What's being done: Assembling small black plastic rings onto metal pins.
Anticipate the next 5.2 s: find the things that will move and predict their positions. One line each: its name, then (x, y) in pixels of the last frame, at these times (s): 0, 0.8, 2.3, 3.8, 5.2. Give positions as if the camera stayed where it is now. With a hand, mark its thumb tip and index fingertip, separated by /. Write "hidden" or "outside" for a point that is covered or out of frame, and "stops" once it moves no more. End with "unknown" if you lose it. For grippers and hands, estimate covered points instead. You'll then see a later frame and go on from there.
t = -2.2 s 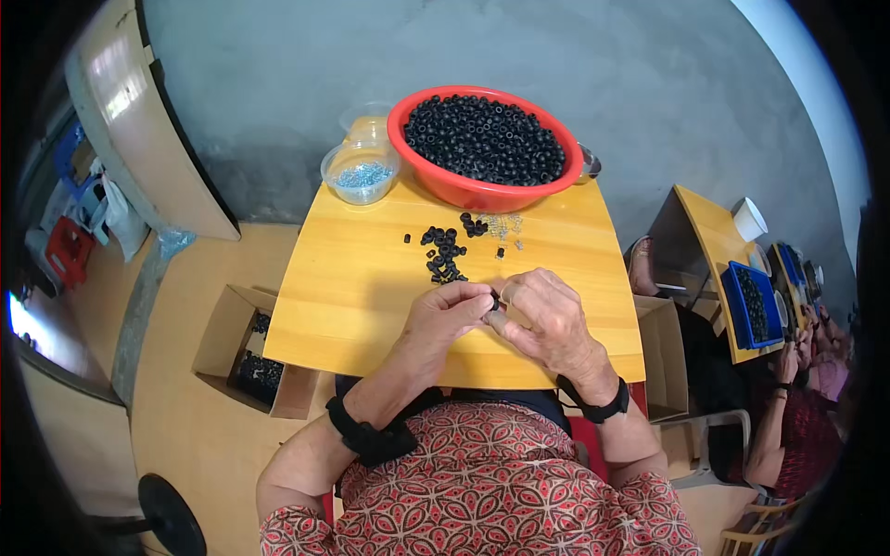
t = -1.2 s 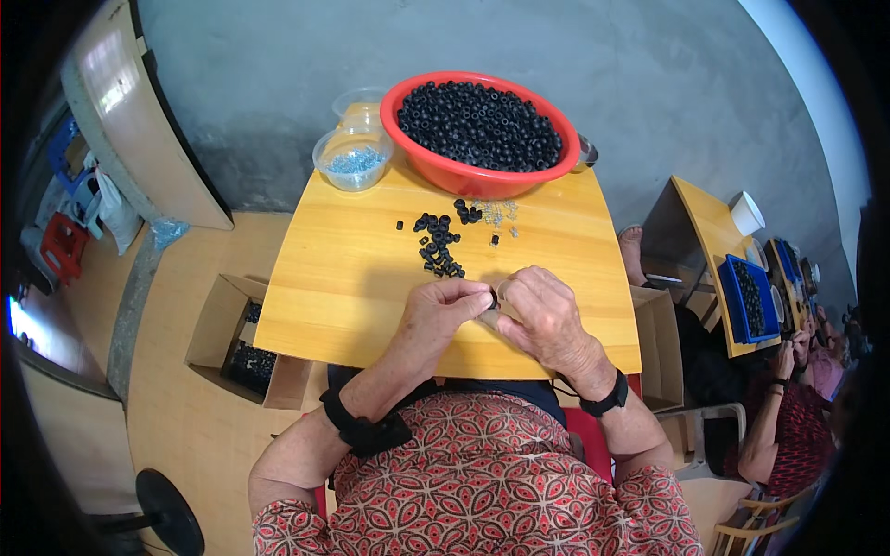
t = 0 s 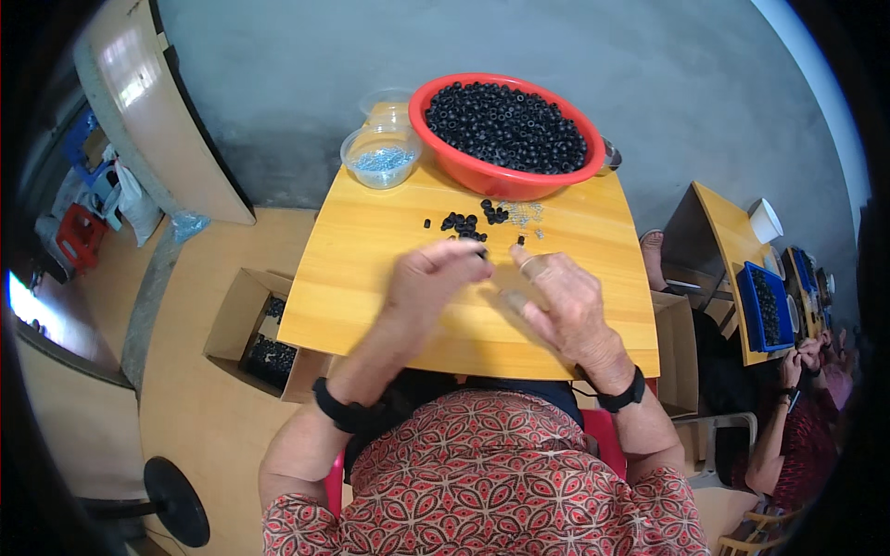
left hand: (476, 261)/(484, 251) (311, 244)/(320, 229) (462, 272)/(469, 269) (457, 235)/(459, 230) (518, 271)/(525, 267)
right hand: (518, 290)/(521, 273) (570, 261)/(570, 250) (548, 234)/(546, 222) (547, 247)/(546, 244) (556, 297)/(555, 286)

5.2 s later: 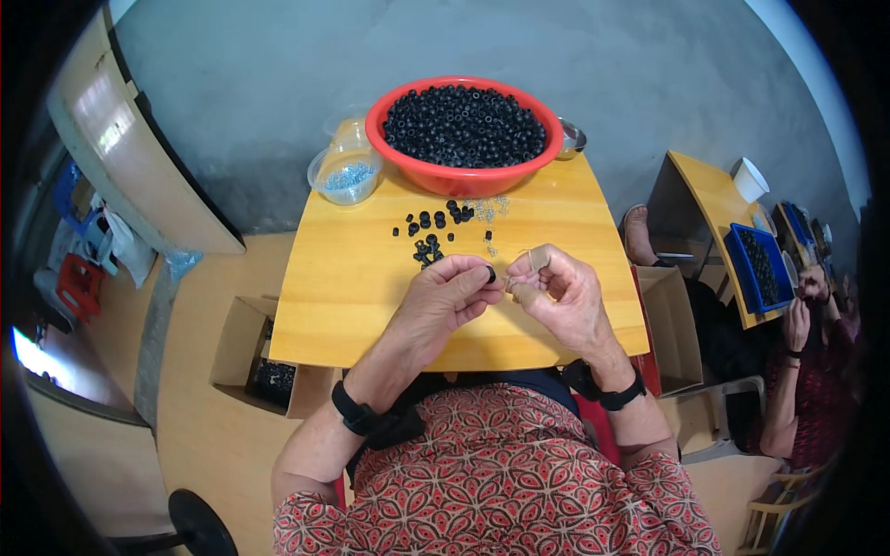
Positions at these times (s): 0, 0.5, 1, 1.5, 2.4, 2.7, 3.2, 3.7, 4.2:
round black plastic cap: (489, 274) (498, 293) (498, 291) (487, 287) (441, 284) (443, 285) (461, 271) (472, 268) (485, 282)
small black plastic sleeve: (488, 235) (488, 235) (488, 235) (488, 235) (488, 233) (496, 228) (484, 279) (484, 274) (498, 275)
left hand: (479, 268)/(487, 263) (490, 281)/(493, 282) (491, 289)/(495, 283) (479, 284)/(486, 275) (433, 286)/(440, 278) (434, 286)/(442, 278) (457, 275)/(461, 265) (470, 276)/(469, 263) (479, 287)/(487, 276)
right hand: (519, 288)/(516, 277) (513, 298)/(509, 291) (512, 296)/(511, 287) (505, 305)/(500, 291) (498, 234)/(492, 226) (504, 235)/(503, 228) (496, 287)/(500, 278) (488, 285)/(495, 276) (504, 285)/(507, 278)

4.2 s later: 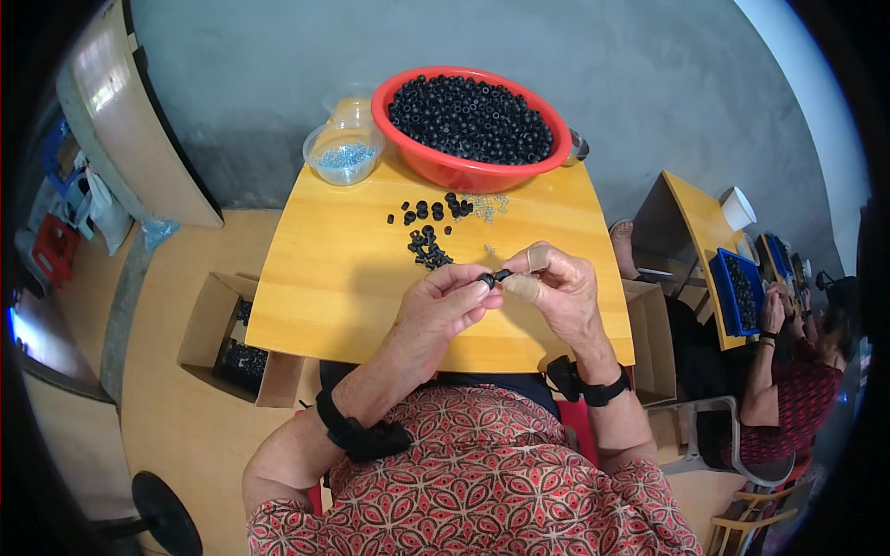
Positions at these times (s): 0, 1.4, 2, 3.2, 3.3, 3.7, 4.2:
right hand: (507, 286)/(510, 279) (493, 306)/(499, 281) (506, 301)/(510, 291) (524, 296)/(521, 276) (520, 296)/(513, 277) stops

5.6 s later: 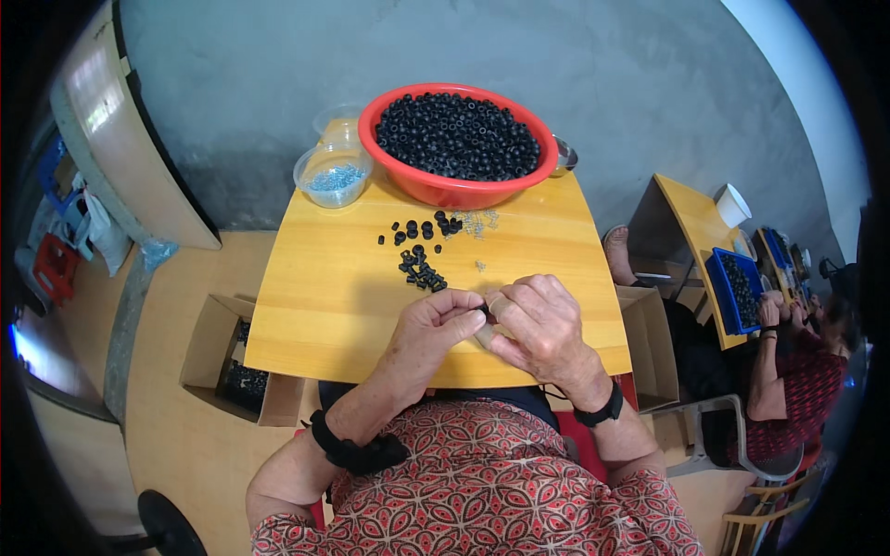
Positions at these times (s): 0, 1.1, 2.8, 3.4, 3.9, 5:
round black plastic cap: (484, 311) (454, 294) hidden hidden hidden hidden
left hand: (480, 318)/(484, 303) (446, 302)/(451, 296) (420, 284)/(426, 278) (428, 248)/(425, 237) (427, 239)/(426, 230) (447, 238)/(445, 228)
right hand: (490, 327)/(496, 302) (481, 339)/(485, 317) (452, 234)/(450, 237) (498, 242)/(500, 244) (500, 258)/(498, 258) (501, 252)/(496, 251)

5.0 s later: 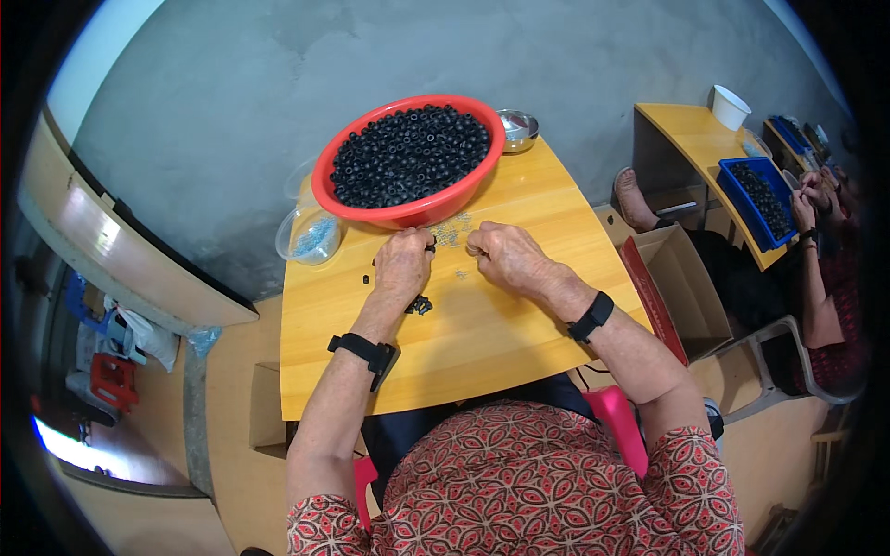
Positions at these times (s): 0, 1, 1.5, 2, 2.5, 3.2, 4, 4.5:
round black plastic cap: (430, 249) (455, 287) (448, 306) (456, 310) (467, 307) (452, 310) (377, 312) (405, 290)
small black plastic sleeve: (420, 270) (420, 270) (420, 270) (420, 270) (420, 270) (420, 270) (420, 262) (419, 301)
small metal spring: hidden (461, 289) (478, 297) (464, 309) (476, 306) hidden hidden hidden
left hand: (431, 254)/(428, 245) (447, 295)/(452, 273) (442, 314)/(447, 295) (455, 321)/(459, 296) (460, 314)/(468, 293) (448, 317)/(455, 301) (369, 317)/(376, 303) (401, 296)/(405, 285)
right hand: (484, 251)/(479, 252) (471, 297)/(467, 286) (494, 303)/(487, 293) (477, 312)/(479, 308) (487, 309)/(492, 305) (472, 326)/(469, 318) (434, 264)/(431, 258) (439, 301)/(433, 297)

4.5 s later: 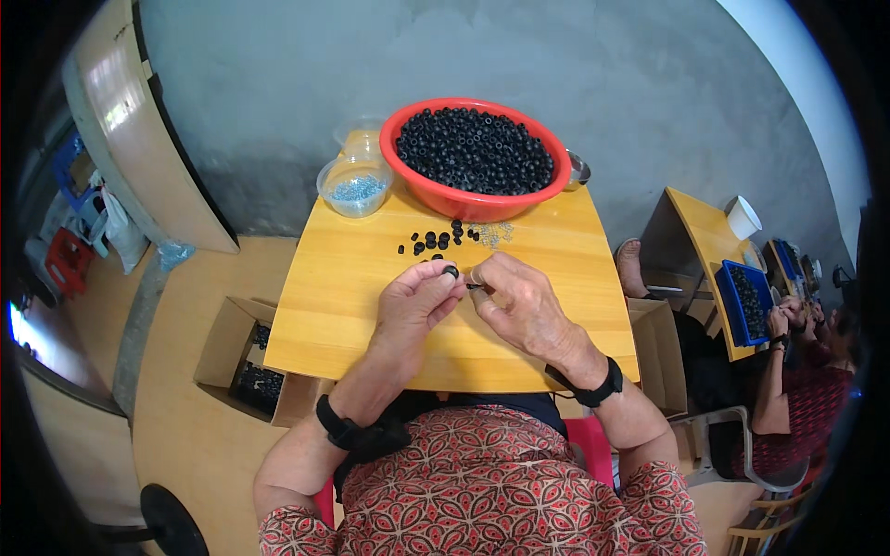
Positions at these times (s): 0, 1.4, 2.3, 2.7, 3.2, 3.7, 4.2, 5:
round black plastic cap: (451, 272) (464, 286) (465, 281) (475, 289) (480, 298) stops
small black plastic sleeve: (473, 286) hidden (476, 292) (487, 289) (483, 297) (492, 294) (482, 306) (483, 307)
left hand: (447, 276)/(450, 268) (467, 295)/(464, 281) (463, 291)/(462, 275) (471, 298)/(475, 282) (479, 306)/(482, 289) (475, 306)/(481, 291) (478, 312)/(483, 295) (480, 313)/(482, 297)
right hand: (484, 293)/(483, 287) (481, 308)/(484, 299) (486, 301)/(490, 290) (505, 298)/(507, 288) (504, 305)/(501, 296) (515, 307)/(511, 291) (504, 317)/(497, 305) (506, 315)/(501, 306)

